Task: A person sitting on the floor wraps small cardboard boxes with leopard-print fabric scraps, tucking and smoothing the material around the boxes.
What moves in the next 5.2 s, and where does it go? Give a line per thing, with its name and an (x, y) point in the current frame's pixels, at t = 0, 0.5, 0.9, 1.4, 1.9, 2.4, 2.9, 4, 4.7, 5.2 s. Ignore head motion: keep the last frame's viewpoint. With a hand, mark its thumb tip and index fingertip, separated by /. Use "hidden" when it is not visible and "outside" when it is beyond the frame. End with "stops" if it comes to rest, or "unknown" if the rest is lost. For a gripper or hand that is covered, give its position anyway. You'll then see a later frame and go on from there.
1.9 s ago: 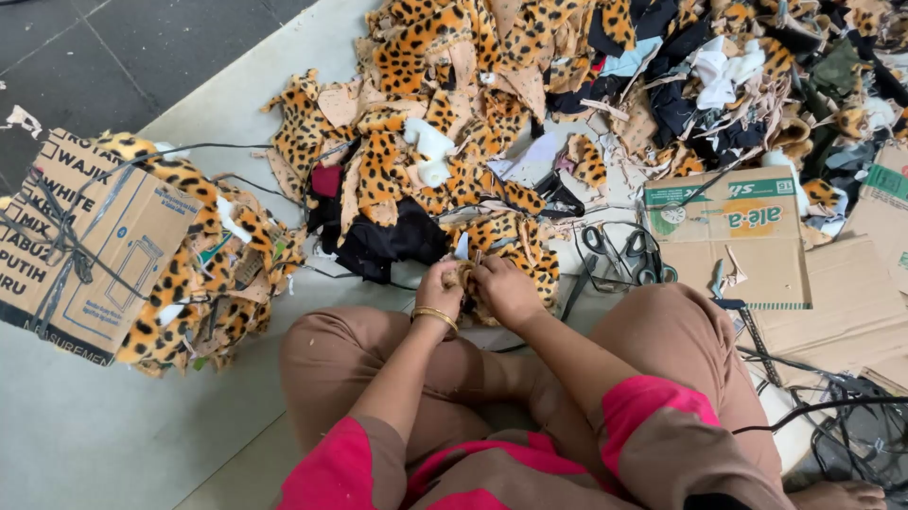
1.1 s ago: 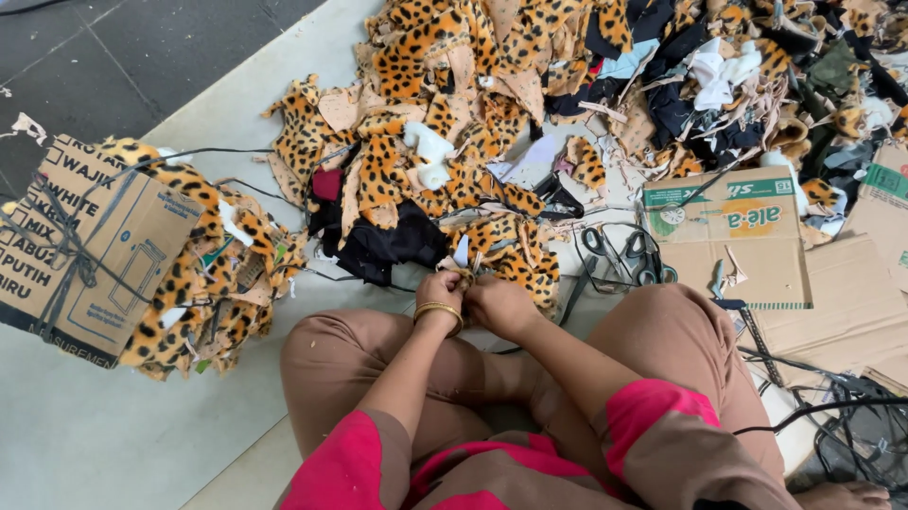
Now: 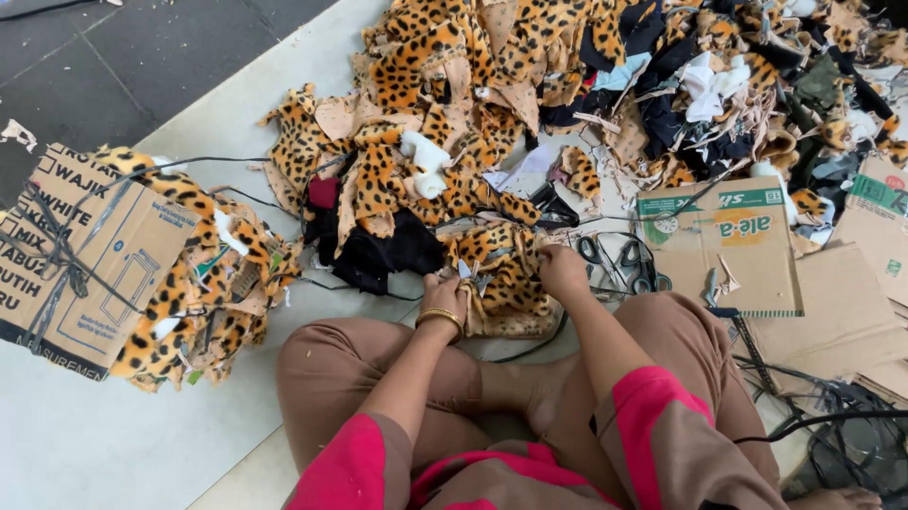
small leopard scrap with pale backing: hidden hidden (493, 205) (509, 177) (461, 283) (473, 275) (477, 270) (484, 274) (483, 287) (470, 278)
small black fabric scrap: (555, 210) (555, 210) (555, 210) (555, 210) (555, 210) (555, 210) (555, 210) (538, 196) (528, 294) (494, 325)
narrow leopard-print scrap: (514, 207) (515, 199) (512, 152) (513, 161) (514, 169) stops
left hand: (463, 291)/(459, 279) (467, 283)/(452, 267) (470, 285)/(458, 269) (470, 285)/(461, 270) (453, 282)/(453, 274) (464, 283)/(459, 264) (479, 298)/(478, 278) (472, 279)/(472, 269) (489, 301)/(488, 282) (476, 317)/(471, 311)
right hand: (541, 262)/(536, 257) (535, 224)/(521, 206) (505, 215)/(490, 225) (523, 183)/(520, 173) (479, 280)/(475, 273) (481, 272)/(487, 263) (490, 279)/(482, 280) (536, 208)/(538, 208) (533, 303)/(518, 287) (509, 335)/(489, 314)

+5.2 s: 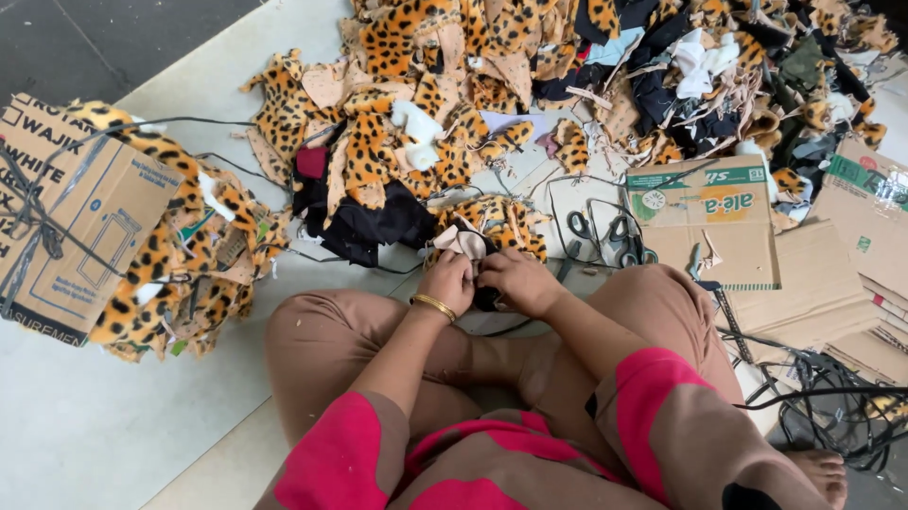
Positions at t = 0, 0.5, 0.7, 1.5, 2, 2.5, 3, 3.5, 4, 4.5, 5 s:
small leopard-print scrap: hidden hidden hidden hidden hidden (456, 161) (456, 161) (456, 161) (454, 162) (447, 127) (476, 207)
left hand: (468, 283)/(464, 276) (471, 289)/(478, 278) (470, 285)/(476, 285) (476, 301)/(474, 278) (476, 297)/(472, 281) (473, 292)/(465, 245) (463, 270)/(474, 230) (471, 273)/(474, 218) (457, 223)/(465, 198) (400, 149)/(454, 172) (471, 215)/(473, 198)
right hand: (500, 302)/(481, 281) (505, 282)/(490, 278) (509, 285)/(499, 275) (498, 278)/(500, 271) (494, 296)/(494, 290) (502, 289)/(501, 251) (485, 293)/(476, 223) (464, 269)/(474, 200) (457, 164)/(475, 161) (460, 136)/(456, 124) (496, 183)/(486, 180)

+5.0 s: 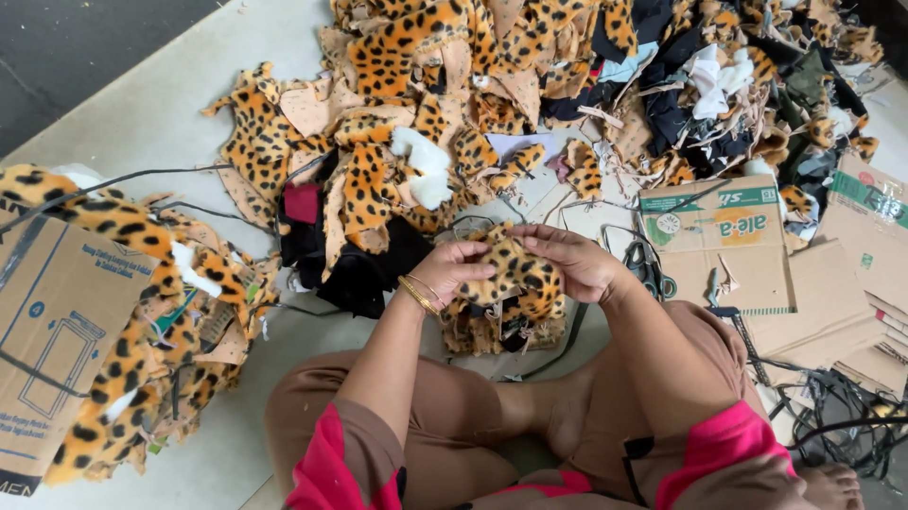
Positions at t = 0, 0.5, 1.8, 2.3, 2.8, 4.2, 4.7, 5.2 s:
narrow leopard-print scrap: (518, 166) (518, 166) (518, 166) (518, 166) (518, 166) (532, 264) (555, 273) (542, 271)
small leopard-print scrap: (506, 269) (504, 254) (505, 254) (499, 250) (493, 253) stops
lavender fabric scrap: (525, 147) (525, 147) (525, 147) (525, 147) (525, 147) (455, 218) (415, 202) (415, 202)
left hand: (495, 270)/(494, 249) (494, 271)/(482, 230) (478, 265)/(486, 257) (476, 272)/(480, 262) (480, 245)/(478, 238) (434, 202)/(426, 193) (559, 290)/(539, 248) (550, 303)/(541, 269)
right hand: (528, 242)/(512, 233) (534, 265)/(519, 248) (534, 258)/(533, 250) (530, 250)/(527, 236) (520, 186)/(510, 179) (540, 243)/(536, 240) (569, 257)/(562, 244) (538, 242)/(536, 231)

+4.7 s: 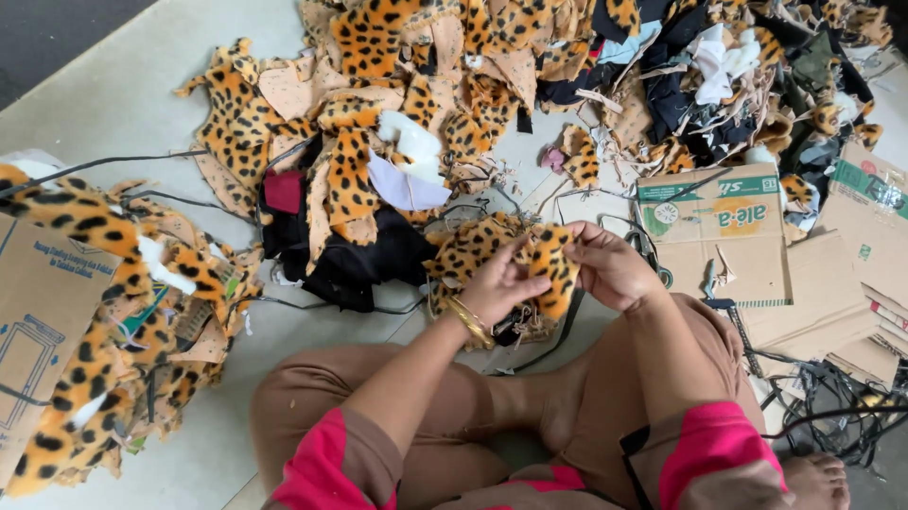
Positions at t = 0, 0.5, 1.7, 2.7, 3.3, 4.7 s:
narrow leopard-print scrap: (550, 265) (537, 261) (531, 258) (531, 258) (531, 258) hidden
leopard-print fabric patch: (467, 137) (467, 137) (453, 134) (500, 310) (488, 302) (474, 300)
left hand: (554, 282)/(533, 238) (545, 294)/(535, 259) (483, 233)/(482, 219) (468, 308)/(473, 295) (482, 315)/(490, 307) (316, 169)/(353, 200)
right hand: (565, 248)/(558, 234) (533, 231)/(531, 219) (467, 163)/(461, 130) (533, 308)/(525, 289) (499, 305)/(494, 288) (391, 130)/(391, 128)

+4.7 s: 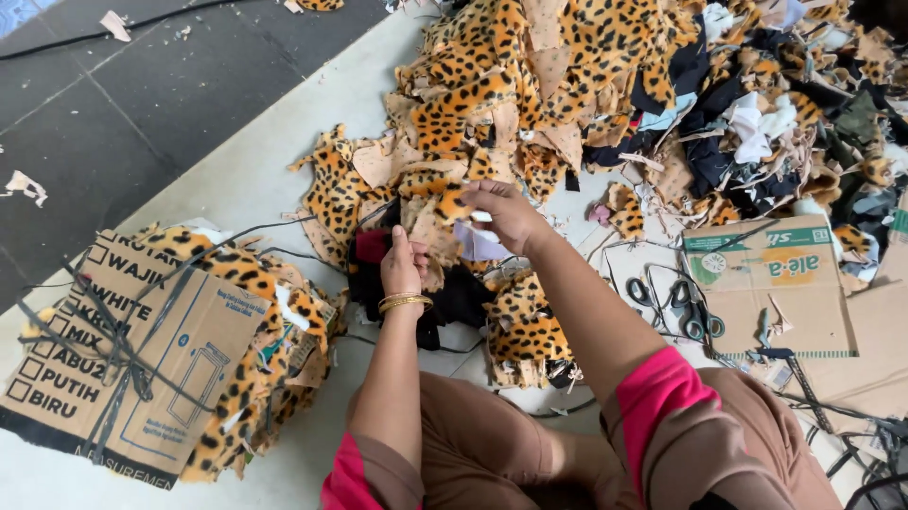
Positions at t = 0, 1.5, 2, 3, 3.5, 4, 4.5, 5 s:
wide leopard-print scrap: (437, 222) (549, 361) stops
long leopard-print strip: hidden (429, 249) (433, 254) (508, 281) (551, 305) (560, 317) (553, 315) (544, 325)
left hand: (399, 227)/(425, 251) (514, 352)/(511, 350) (431, 283)/(421, 268) (458, 292)/(458, 281) (509, 328)/(500, 309) (505, 319)/(506, 307) (507, 326)/(501, 298) (496, 336)/(478, 326)
right hand: (460, 197)/(460, 194) (573, 359)/(577, 364) (449, 276)/(443, 254) (560, 252)/(567, 249) (609, 308)/(619, 296) (609, 317)/(618, 300) (621, 318)/(624, 297) (595, 324)/(604, 312)

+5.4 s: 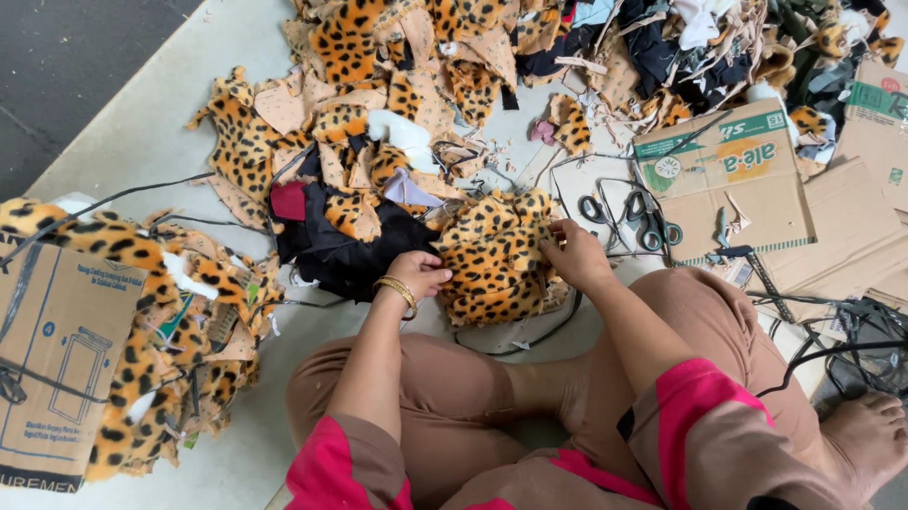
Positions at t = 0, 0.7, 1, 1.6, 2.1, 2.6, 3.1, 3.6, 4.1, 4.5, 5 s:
bunch of black, red and white scraps: (339, 234) (339, 234) (362, 221) (364, 193) (419, 52) (422, 51) (422, 51) (422, 51) (422, 51) hidden hidden
black fabric piece: hidden hidden hidden hidden (384, 174) (387, 176) (468, 142) (421, 154) (421, 154) (421, 154) (442, 157)
large jagged leopard-print scrap: (243, 139) (243, 139) (243, 139) (243, 139) (243, 139) (243, 139) (243, 139) (243, 140) (279, 125) (391, 5) (430, 25)
left hand: (452, 274)/(440, 263) (403, 237)/(392, 209) (355, 208)/(330, 189) (349, 188)/(333, 181) (342, 200)/(329, 194) (342, 176)/(363, 179) (325, 202)/(313, 200) (280, 204)/(249, 225) (266, 184)/(231, 209) (323, 177)/(286, 183) (361, 168)/(332, 160)
right hand: (542, 244)/(552, 231) (475, 311)/(454, 280) (441, 257)/(441, 228) (371, 232)/(346, 168) (463, 81)/(451, 42) (386, 222)/(368, 148) (440, 141)/(446, 119) (301, 217)/(260, 172) (331, 162)/(313, 149) (417, 84)/(399, 21) (434, 124)/(431, 106)

